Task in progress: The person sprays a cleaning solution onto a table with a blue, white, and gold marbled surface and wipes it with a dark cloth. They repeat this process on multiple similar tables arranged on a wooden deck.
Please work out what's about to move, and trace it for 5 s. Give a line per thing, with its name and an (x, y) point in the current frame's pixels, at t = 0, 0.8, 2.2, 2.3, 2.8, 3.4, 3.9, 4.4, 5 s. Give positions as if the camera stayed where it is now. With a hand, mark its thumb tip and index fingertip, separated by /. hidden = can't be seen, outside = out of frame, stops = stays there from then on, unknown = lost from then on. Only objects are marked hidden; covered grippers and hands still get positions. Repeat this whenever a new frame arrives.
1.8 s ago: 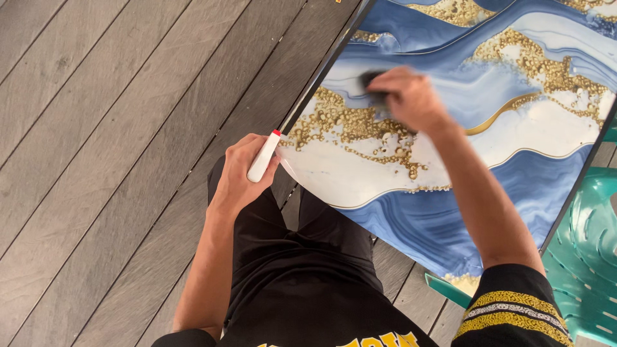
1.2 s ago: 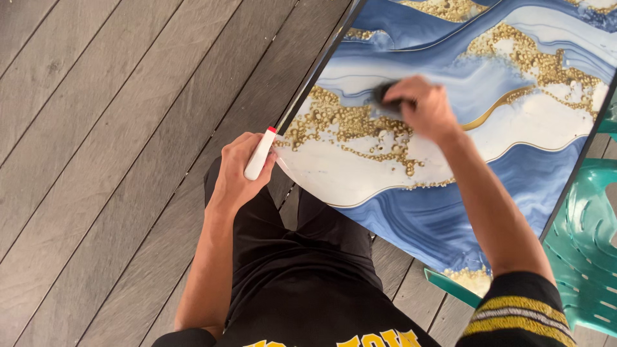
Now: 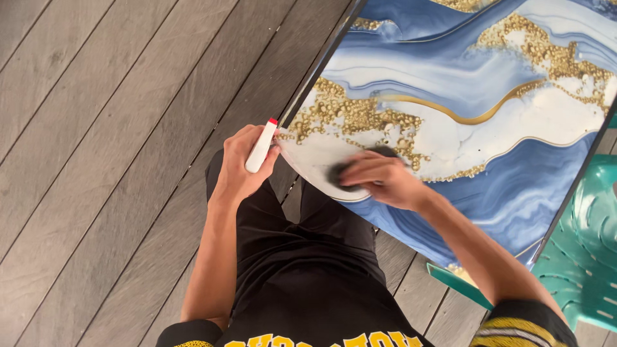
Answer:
dark cleaning cloth: (355, 171) (362, 173) (393, 184) (404, 174) (475, 126) (523, 130) (472, 130) (497, 177) (470, 90)
orange spray bottle with white trigger head: (255, 162) (284, 206) (515, 304) (532, 309) (575, 316) (583, 301) (587, 301) (583, 289) (562, 275)
left hand: (276, 149)/(277, 132) (326, 185)/(318, 172) (393, 197)/(397, 149) (405, 185)/(417, 139) (466, 131)/(496, 108) (533, 123)/(522, 114) (462, 145)/(463, 139) (502, 236)/(526, 201) (492, 150)/(495, 102)
right hand: (367, 180)/(349, 181) (362, 190)/(344, 170) (510, 279)/(533, 263) (532, 284)/(559, 268) (581, 296)/(615, 296) (576, 285)/(590, 286) (585, 282)/(580, 281) (578, 271)/(606, 268) (544, 256)/(583, 241)

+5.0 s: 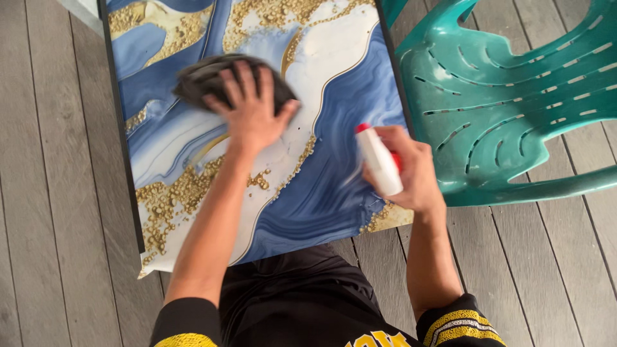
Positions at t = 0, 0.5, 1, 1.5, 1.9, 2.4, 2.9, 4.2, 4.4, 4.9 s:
dark cleaning cloth: (234, 85) (194, 79) (347, 71) (256, 16) (341, 89) (353, 20) outside (360, 16) outside (357, 2)
orange spray bottle with white trigger head: (388, 169) (359, 180) (378, 174) (396, 174) (401, 175) (400, 166) (400, 120) (395, 112) (395, 112) (407, 100)
left hand: (297, 106)/(267, 71) (243, 89)/(222, 65) (368, 118)/(377, 89) (314, 31)/(292, 2) (354, 129)/(359, 95) (383, 69)/(383, 33) (355, 11)/outside (370, 62)/(380, 36) (306, 7)/outside (371, 53)/(384, 23)
right hand: (368, 165)/(372, 132) (335, 190)/(321, 160) (343, 181)/(336, 155) (365, 186)/(357, 157) (372, 192)/(360, 161) (362, 181)/(353, 148) (368, 120)/(362, 89) (353, 116)/(345, 96) (353, 114)/(343, 95) (367, 88)/(369, 65)

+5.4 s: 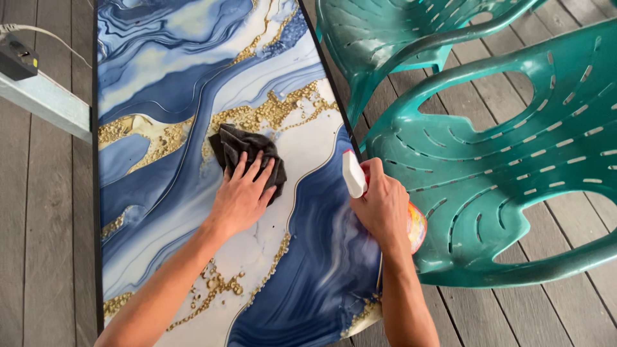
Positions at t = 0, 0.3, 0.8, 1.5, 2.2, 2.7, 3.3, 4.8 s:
dark cleaning cloth: (248, 157) (258, 131) (310, 96) (307, 90) (297, 104) (359, 181) (327, 128) (274, 243)
orange spray bottle with white trigger head: (386, 204) (379, 205) (373, 210) (376, 213) (382, 213) (385, 216) (427, 263) (345, 284)
left hand: (274, 188)/(272, 159) (293, 155)/(287, 127) (335, 125)/(334, 101) (334, 124)/(334, 102) (322, 130)/(321, 108) (355, 243)/(363, 230) (353, 166)/(353, 142) (301, 295)/(303, 265)
right hand: (353, 189)/(359, 167) (347, 196)/(347, 172) (335, 199)/(336, 178) (337, 204)/(336, 182) (345, 206)/(346, 184) (363, 215)/(360, 191) (405, 255)/(403, 233) (314, 272)/(311, 250)

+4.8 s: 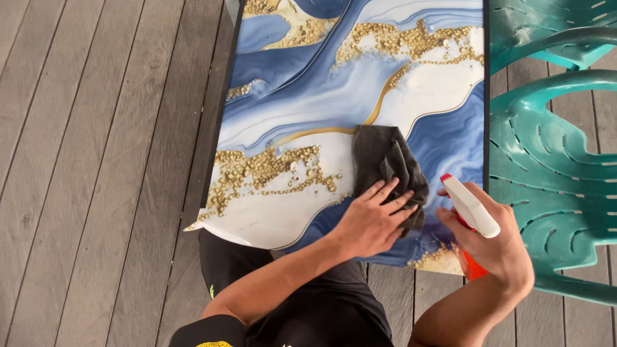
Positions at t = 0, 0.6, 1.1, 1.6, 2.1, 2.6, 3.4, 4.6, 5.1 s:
dark cleaning cloth: (389, 173) (269, 187) (395, 200) (305, 144) (467, 189) (388, 177) (444, 161) (404, 187) (432, 198)
orange spray bottle with white trigger head: (470, 231) (468, 236) (507, 264) (501, 267) (539, 315) (538, 326) (538, 328) outside outside
left hand: (398, 228)/(410, 203) (305, 223)/(301, 194) (398, 256)/(405, 233) (337, 180)/(335, 152) (459, 249)/(481, 229) (371, 207)/(381, 192) (437, 178)/(451, 168) (389, 218)/(414, 205) (416, 228)/(442, 216)
right hand: (439, 211)/(443, 190) (442, 215)/(448, 195) (493, 240)/(503, 229) (491, 243)/(503, 229) (525, 291)/(543, 278) (525, 308)/(541, 298) (522, 307)/(533, 312) (471, 332)/(480, 320) (454, 325)/(463, 314)

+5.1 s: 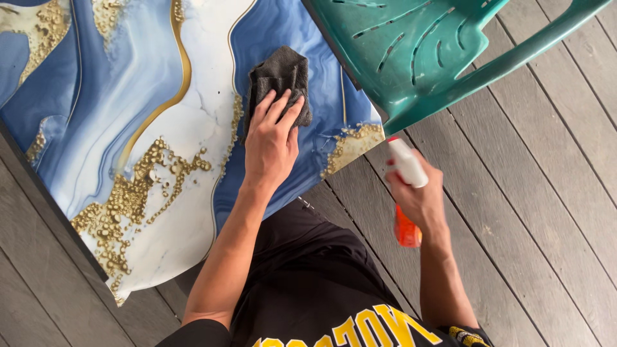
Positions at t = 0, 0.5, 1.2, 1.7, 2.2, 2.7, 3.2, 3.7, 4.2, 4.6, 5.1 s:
dark cleaning cloth: (281, 87) (366, 123) (360, 92) (327, 115) (230, 167) (154, 210) (96, 241) (208, 154) (129, 223) (95, 261) (65, 235)
orange spray bottle with white trigger head: (408, 193) (418, 225) (417, 207) (391, 189) (336, 181) (297, 181) (227, 217) (236, 213) (233, 209) (227, 212) (232, 201)
left hand: (293, 125)/(301, 95) (366, 155)/(379, 144) (369, 128)/(381, 108) (327, 161)/(330, 158) (242, 208)/(244, 200) (171, 241)/(175, 238) (114, 273)/(124, 264) (231, 199)/(233, 189) (156, 247)/(159, 239) (104, 254)/(79, 251) (73, 228)/(48, 223)
right hand: (384, 178)/(385, 164) (397, 222)/(383, 207) (399, 206)/(387, 192) (373, 188)/(363, 175) (324, 183)/(316, 178) (285, 187)/(271, 181) (217, 225)/(201, 226) (223, 222)/(208, 220) (223, 218)/(211, 217) (216, 228)/(204, 229) (221, 220)/(205, 216)

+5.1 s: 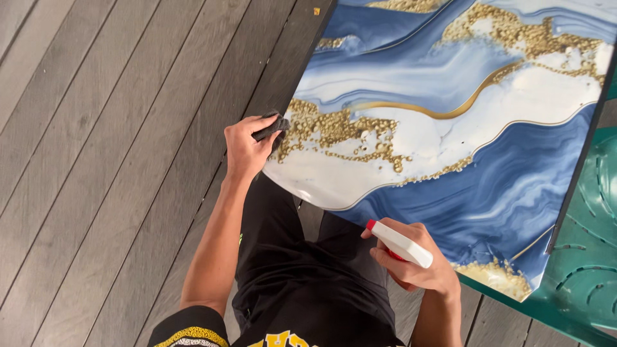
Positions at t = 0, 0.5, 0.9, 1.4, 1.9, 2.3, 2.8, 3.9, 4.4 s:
dark cleaning cloth: (272, 128) (294, 82) (267, 136) (269, 134) (296, 75) (321, 31) (314, 38) (332, 13) (284, 105)
orange spray bottle with white trigger head: (399, 254) (392, 244) (387, 244) (383, 252) (433, 196) (440, 190) (424, 160) (402, 120) (403, 114)
left hand: (280, 129)/(277, 112) (301, 85)/(297, 69) (278, 131)/(274, 115) (277, 133)/(276, 116) (304, 76)/(300, 60) (331, 25)/(324, 11) (327, 33)/(320, 18) (348, 1)/outside (294, 102)/(293, 89)
right hand: (373, 251)/(367, 236) (361, 241)/(356, 226) (356, 241)/(352, 226) (352, 247)/(351, 232) (398, 188)/(392, 168) (416, 185)/(405, 164) (396, 154)/(393, 130) (367, 106)/(366, 80) (364, 101)/(364, 78)

